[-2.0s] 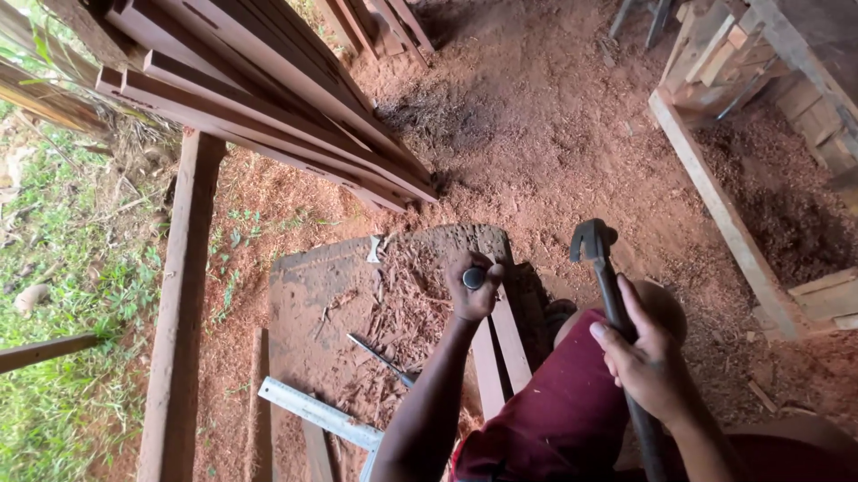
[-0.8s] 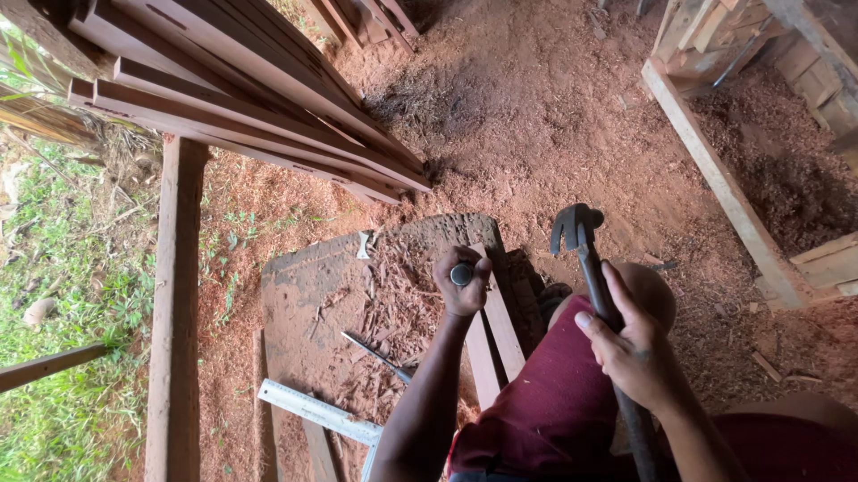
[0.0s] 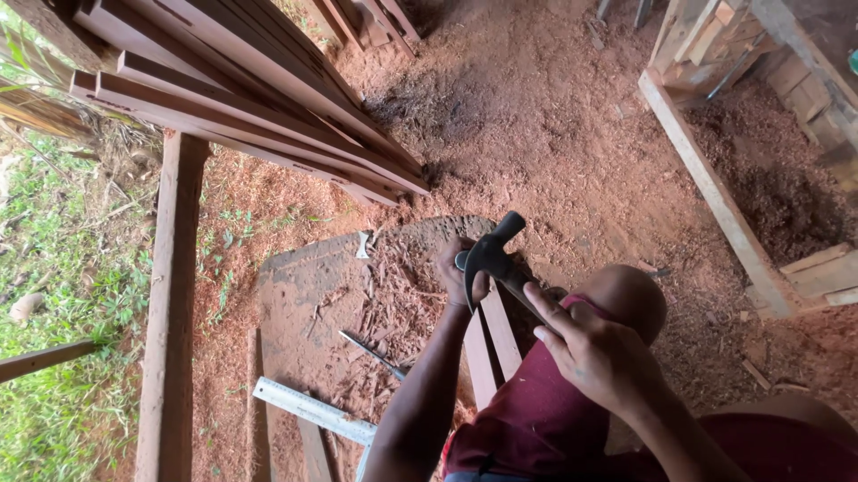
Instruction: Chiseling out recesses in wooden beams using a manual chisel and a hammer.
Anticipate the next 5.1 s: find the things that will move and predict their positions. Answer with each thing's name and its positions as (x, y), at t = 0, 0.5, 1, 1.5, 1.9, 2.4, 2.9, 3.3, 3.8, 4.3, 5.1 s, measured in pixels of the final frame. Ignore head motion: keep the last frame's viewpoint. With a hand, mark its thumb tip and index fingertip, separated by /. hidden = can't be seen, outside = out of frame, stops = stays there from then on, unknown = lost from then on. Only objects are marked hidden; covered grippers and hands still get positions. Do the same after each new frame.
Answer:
black claw hammer: (526, 292) (520, 287) (611, 292) (602, 291) (602, 294) (605, 293) (548, 272) (524, 278) (533, 282) (563, 300) (628, 289)
wide chisel with black metal-capped handle: (463, 261) (465, 259) (428, 246) (461, 264) (458, 245) (458, 241) (470, 244) (476, 259) (479, 258) (479, 296) (458, 268)
left hand: (487, 259)/(475, 247) (485, 243)/(477, 241) (435, 216)/(436, 230) (481, 245)/(471, 259) (467, 211)/(464, 232) (468, 205)/(464, 225) (488, 233)/(481, 244) (494, 239)/(490, 226) (498, 249)/(491, 247) (503, 285)/(494, 285) (479, 252)/(474, 264)
right hand: (541, 334)/(529, 278) (534, 330)/(529, 276) (587, 311)/(613, 259) (581, 316)/(606, 260) (581, 318)/(607, 261) (582, 315)/(610, 260) (541, 303)/(549, 244) (536, 321)/(522, 263) (535, 324)/(530, 267) (562, 333)/(565, 281) (611, 312)/(628, 254)

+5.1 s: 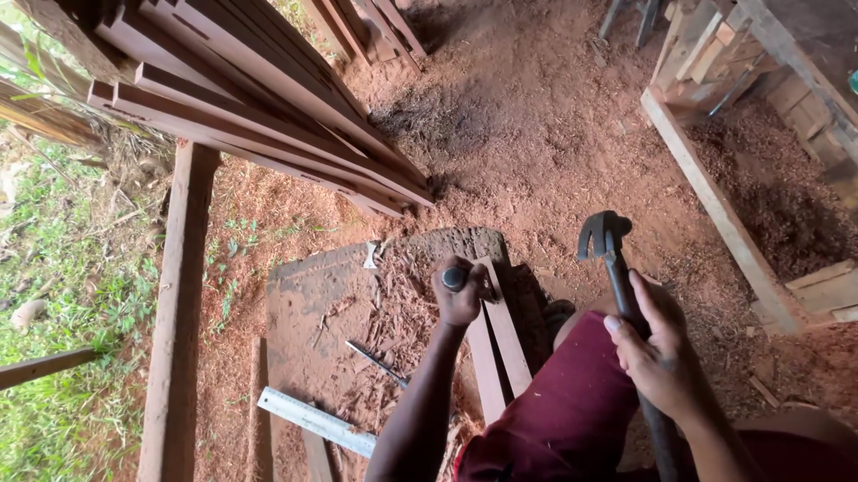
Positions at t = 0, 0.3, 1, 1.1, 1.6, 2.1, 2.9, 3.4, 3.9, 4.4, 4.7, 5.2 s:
black claw hammer: (626, 303) (623, 301) (625, 297) (624, 296) (611, 292) (530, 298) (598, 313) (589, 307) (574, 309) (518, 286) (643, 252) (580, 297)
wide chisel with black metal-capped handle: (460, 280) (462, 278) (467, 245) (466, 247) (486, 261) (488, 284) (447, 282) (472, 268) (479, 259) (478, 266) (488, 252) (482, 323)
left hand: (480, 264)/(475, 276) (482, 261)/(478, 274) (483, 221)/(480, 238) (483, 225)/(480, 241) (508, 256)/(497, 266) (509, 272)/(504, 254) (466, 269)/(461, 273) (494, 258)/(482, 266) (499, 250)/(489, 259) (505, 255)/(496, 247) (508, 241)/(497, 253) (501, 319)/(491, 318)
right hand: (610, 325)/(627, 268) (607, 326)/(623, 268) (608, 323)/(629, 267) (609, 324)/(629, 267) (598, 322)/(622, 270) (540, 342)/(536, 285) (581, 335)/(597, 287) (577, 337)/(592, 285) (565, 339)/(582, 289) (534, 324)/(531, 275) (588, 295)/(610, 248) (573, 329)/(575, 278)

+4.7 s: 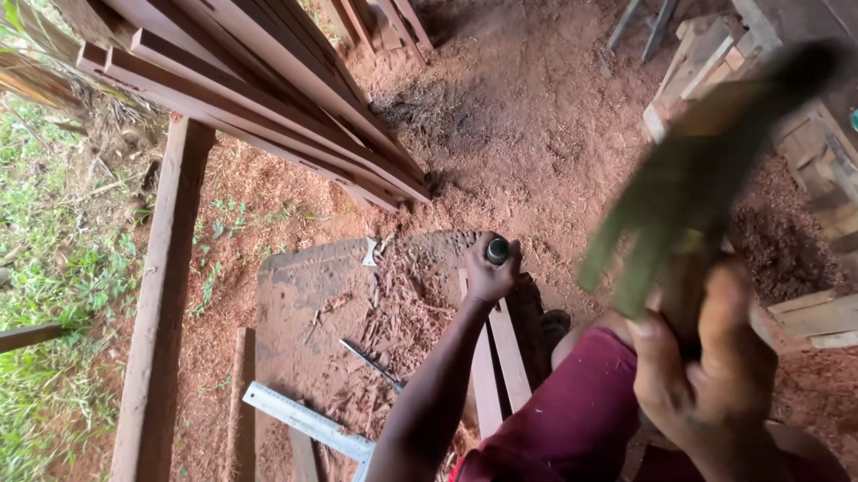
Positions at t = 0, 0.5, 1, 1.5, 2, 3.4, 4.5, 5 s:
black claw hammer: (686, 274) (594, 309) (610, 321) (599, 315) (531, 305) (643, 331) (652, 324) (645, 325)
wide chisel with black metal-capped handle: (496, 254) (488, 328) (478, 257) (486, 260) (487, 276) (416, 338) stops
narrow chisel with wooden handle: (383, 374) (383, 374) (383, 374) (383, 374) (383, 374) (401, 386) (496, 273) (488, 278)
left hand: (518, 245)/(505, 256) (508, 324)/(498, 323) (504, 251)/(492, 264) (509, 252)/(496, 264) (514, 257)/(507, 244) (431, 409)/(446, 385) (524, 271)/(512, 272) (515, 273)/(499, 281)
right hand: (620, 313)/(654, 269) (585, 341)/(590, 289) (596, 346)/(615, 296) (590, 343)/(605, 292) (541, 334)/(538, 280) (624, 332)/(623, 283) (639, 330)/(640, 277) (632, 332)/(639, 277)

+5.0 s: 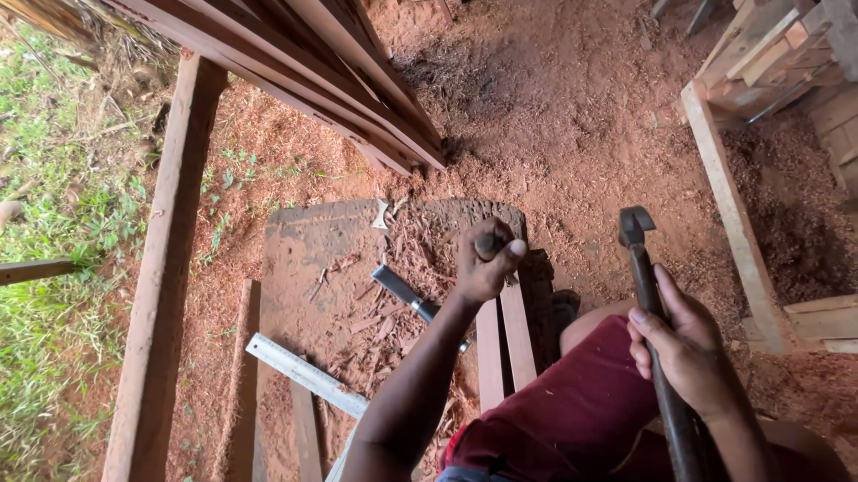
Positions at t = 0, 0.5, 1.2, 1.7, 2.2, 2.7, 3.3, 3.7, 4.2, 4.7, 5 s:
black claw hammer: (652, 308) (655, 307) (663, 304) (565, 273) (606, 273) (693, 291) (659, 303) (677, 311) stops
narrow chisel with wooden handle: (492, 249) (481, 252) (486, 243) (496, 251) (509, 250) (518, 258) (488, 208) (508, 330) (520, 234) (551, 246) (556, 246)
left hand: (521, 246)/(504, 253) (510, 247)/(493, 259) (515, 231)/(493, 243) (527, 255)/(521, 245) (546, 265)/(537, 251) (546, 264)/(530, 262) (498, 165)/(497, 176) (539, 373)/(536, 363) (542, 222)/(529, 226) (588, 245)/(563, 245) (593, 246)/(575, 245)
right hand: (638, 314)/(651, 258) (642, 315)/(655, 258) (644, 315)/(660, 257) (588, 321)/(587, 260) (608, 335)/(624, 289) (595, 332)/(604, 284) (644, 321)/(664, 274) (663, 330)/(688, 283) (651, 332)/(682, 286) stops

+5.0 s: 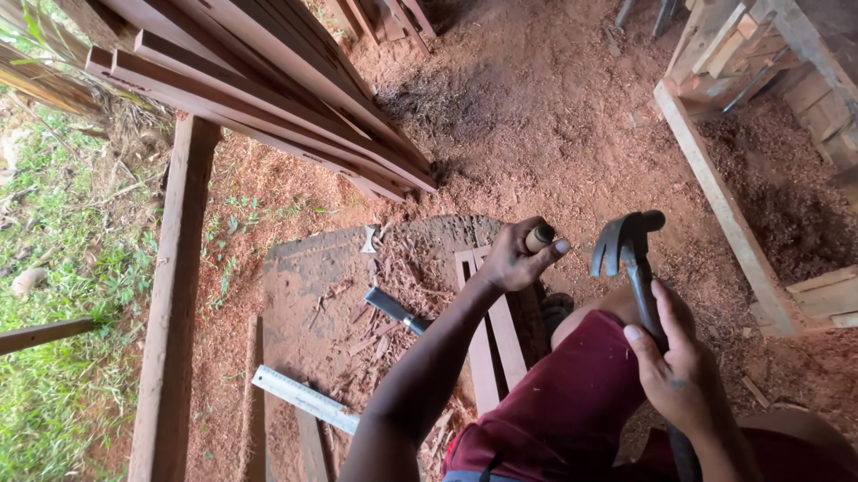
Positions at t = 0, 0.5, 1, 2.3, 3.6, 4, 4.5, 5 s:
black claw hammer: (646, 305) (649, 308) (664, 308) (559, 293) (643, 282) (637, 277) (619, 274) (544, 257)
narrow chisel with wooden handle: (527, 249) (532, 249) (539, 260) (492, 236) (444, 221) (453, 224) (483, 245) (484, 248)
left hand: (566, 247)/(552, 248) (569, 248)/(555, 251) (578, 265)/(562, 262) (505, 215)/(504, 220) (451, 194)/(442, 199) (465, 205)/(461, 213) (499, 237)/(491, 242) (502, 239)/(498, 226)
right hand: (633, 328)/(658, 278) (636, 330)/(661, 284) (647, 331)/(682, 282) (560, 326)/(571, 276) (624, 295)/(654, 250) (617, 296)/(645, 250) (601, 298)/(628, 258) (556, 290)/(558, 232)

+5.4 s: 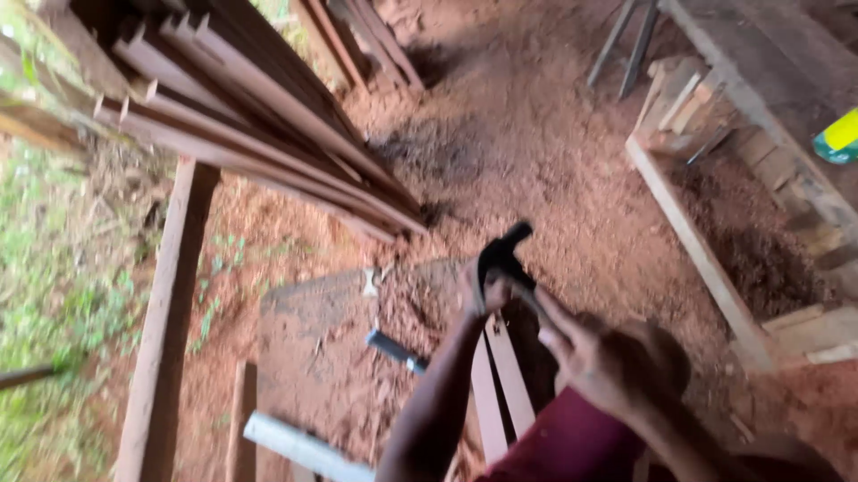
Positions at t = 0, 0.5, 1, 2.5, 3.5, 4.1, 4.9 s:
black claw hammer: (534, 303) (524, 290) (644, 311) (654, 322) (754, 239) (592, 295) (648, 331)
narrow chisel with wooden handle: (487, 291) (489, 276) (485, 279) (489, 252) (496, 264) (498, 287) (473, 255)
left hand: (509, 266)/(504, 256) (512, 241)/(504, 236) (502, 255)/(493, 270) (507, 239)/(496, 249) (520, 253)/(501, 265) (520, 286)/(509, 294) (470, 195)/(468, 207)
right hand: (545, 324)/(545, 272) (540, 312)/(538, 265) (628, 337)/(648, 293) (637, 342)/(669, 299) (572, 325)/(578, 275) (584, 321)/(599, 268) (626, 340)/(662, 295)

